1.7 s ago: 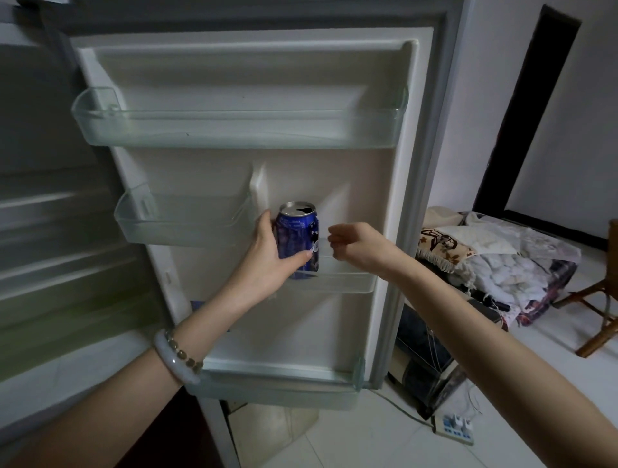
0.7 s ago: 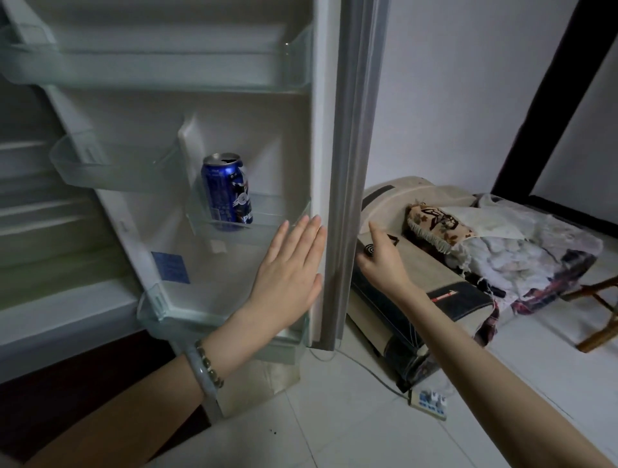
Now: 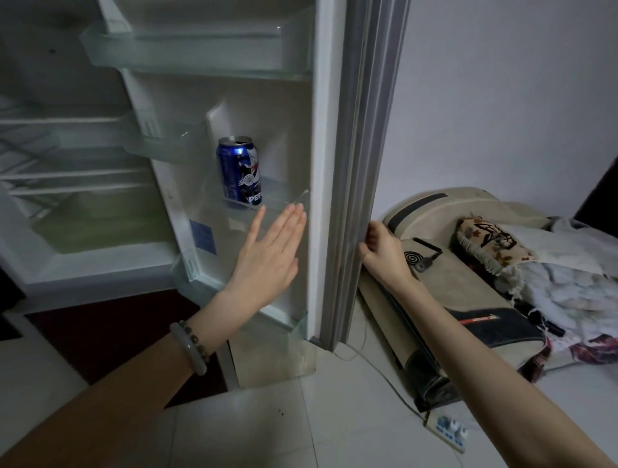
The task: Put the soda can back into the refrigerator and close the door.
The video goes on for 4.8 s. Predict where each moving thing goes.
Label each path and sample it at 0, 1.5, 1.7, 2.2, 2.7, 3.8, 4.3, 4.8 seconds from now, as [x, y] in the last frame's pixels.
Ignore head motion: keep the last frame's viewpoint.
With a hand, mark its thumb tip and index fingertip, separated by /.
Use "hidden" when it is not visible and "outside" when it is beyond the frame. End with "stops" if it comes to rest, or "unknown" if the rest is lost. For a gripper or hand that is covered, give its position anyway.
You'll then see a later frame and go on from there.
dark red upper refrigerator door: [266, 135] [28, 219] outside outside outside outside outside outside
left hand: [291, 257]/[295, 212] outside outside outside outside outside outside outside
right hand: [360, 242]/[362, 223] [41, 375]/outside outside outside outside outside outside outside/[1, 273]

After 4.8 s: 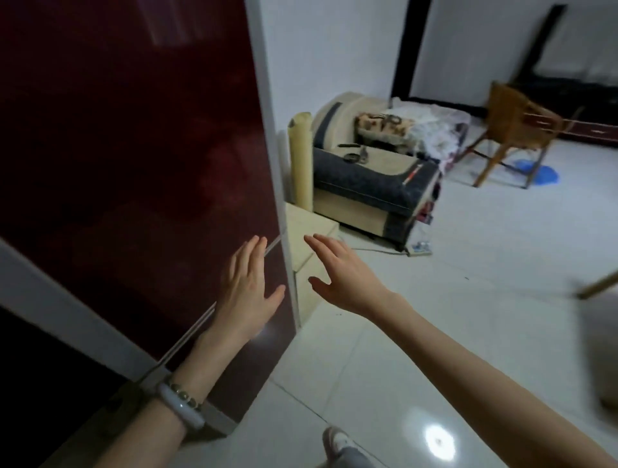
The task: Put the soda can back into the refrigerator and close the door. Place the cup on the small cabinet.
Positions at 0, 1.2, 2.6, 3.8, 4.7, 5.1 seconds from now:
left hand: [284, 283]/[262, 235] outside outside outside outside outside
right hand: [309, 278]/[306, 230] outside outside outside outside outside

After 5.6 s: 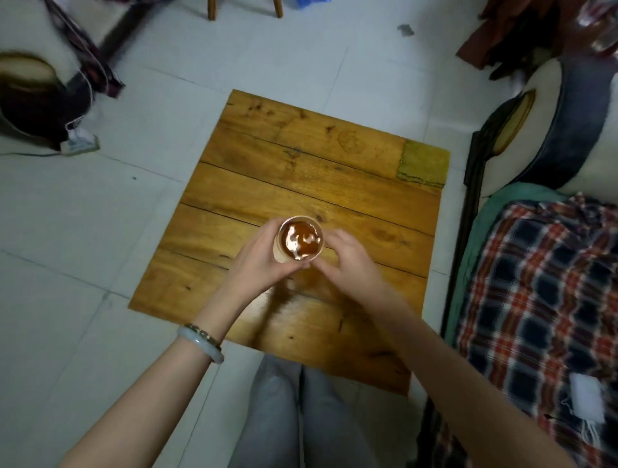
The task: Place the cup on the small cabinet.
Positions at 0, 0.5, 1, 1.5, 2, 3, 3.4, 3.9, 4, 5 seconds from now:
small clear plastic cup: [299, 240] [105, 306] outside outside outside outside outside outside outside outside
left hand: [312, 265]/[296, 224] [137, 332]/[84, 287] outside outside outside outside outside outside outside outside
right hand: [307, 255]/[309, 229] [158, 328]/[129, 290] outside outside outside outside outside outside outside outside

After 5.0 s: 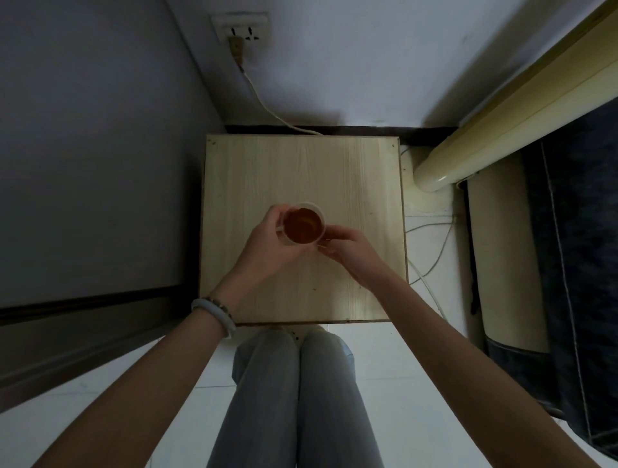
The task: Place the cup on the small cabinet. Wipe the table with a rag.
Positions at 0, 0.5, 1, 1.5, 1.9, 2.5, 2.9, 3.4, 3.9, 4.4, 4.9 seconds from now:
left hand: [314, 245]/[297, 213] [301, 256]/[282, 210] [327, 296]/[310, 167] unknown
right hand: [323, 249]/[311, 231] [334, 248]/[325, 231] [464, 262]/[455, 164] unknown

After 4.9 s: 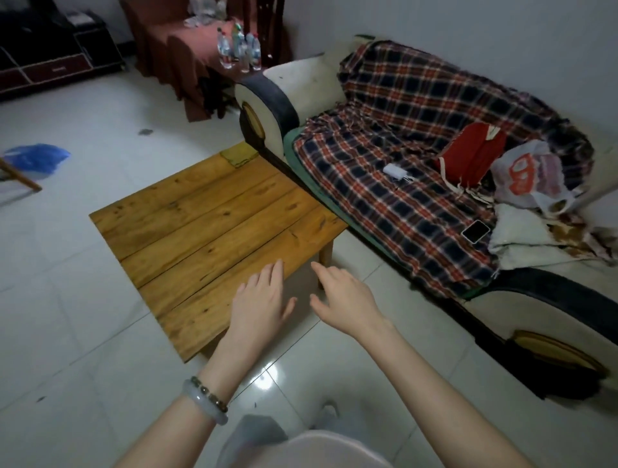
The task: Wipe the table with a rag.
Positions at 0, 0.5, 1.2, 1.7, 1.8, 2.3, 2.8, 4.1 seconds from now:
yellow-green rag: [239, 153] [239, 153] [239, 153] [239, 153] [239, 153] [239, 153] [238, 152] [236, 235]
left hand: [291, 304]/[273, 267] [293, 262]/[272, 232] [245, 180]/[225, 161] [230, 165]/[211, 153] [228, 161]/[209, 149] [225, 180]/[214, 173] [219, 191]/[210, 186] [238, 258]/[221, 248]
right hand: [309, 290]/[312, 258] [311, 239]/[307, 212] [257, 156]/[251, 141] [242, 140]/[234, 130] [240, 137]/[232, 128] [239, 158]/[238, 152] [238, 162]/[239, 163] [247, 247]/[230, 238]

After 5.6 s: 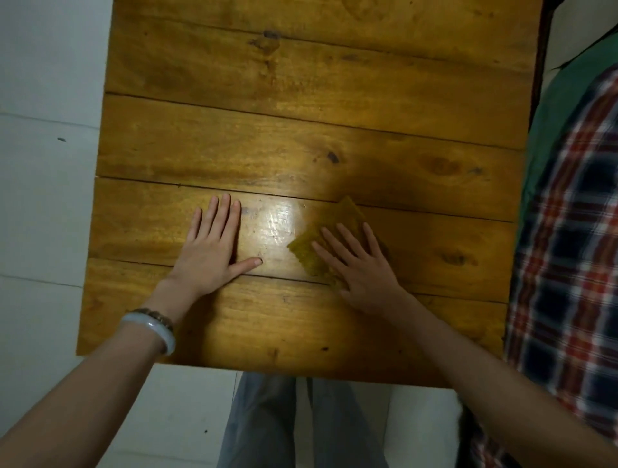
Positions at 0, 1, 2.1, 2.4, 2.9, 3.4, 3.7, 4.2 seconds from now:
yellow-green rag: [336, 241] [296, 177] [338, 232] [299, 159] [350, 194] [291, 253] [362, 175] [307, 247]
left hand: [264, 260]/[235, 200] [250, 276]/[233, 195] [240, 278]/[209, 201] [240, 277]/[209, 200] [239, 275]/[208, 200] [240, 277]/[206, 202] [241, 275]/[208, 202] [218, 287]/[170, 229]
right hand: [329, 281]/[315, 240] [273, 209]/[271, 168] [335, 269]/[314, 235] [271, 180]/[273, 142] [327, 214]/[329, 173] [287, 292]/[275, 252] [335, 183]/[344, 148] [310, 287]/[288, 250]

